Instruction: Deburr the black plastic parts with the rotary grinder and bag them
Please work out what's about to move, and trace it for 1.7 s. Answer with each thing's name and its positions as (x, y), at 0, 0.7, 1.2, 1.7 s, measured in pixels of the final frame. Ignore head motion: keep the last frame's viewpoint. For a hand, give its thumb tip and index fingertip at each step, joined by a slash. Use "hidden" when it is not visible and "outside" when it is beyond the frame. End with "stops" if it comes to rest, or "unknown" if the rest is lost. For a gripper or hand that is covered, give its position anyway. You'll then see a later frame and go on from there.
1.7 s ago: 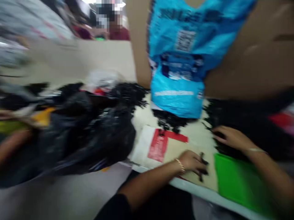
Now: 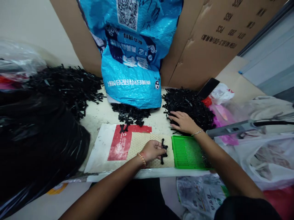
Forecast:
right hand: (172, 125)/(168, 116) (165, 102)/(164, 98) unknown

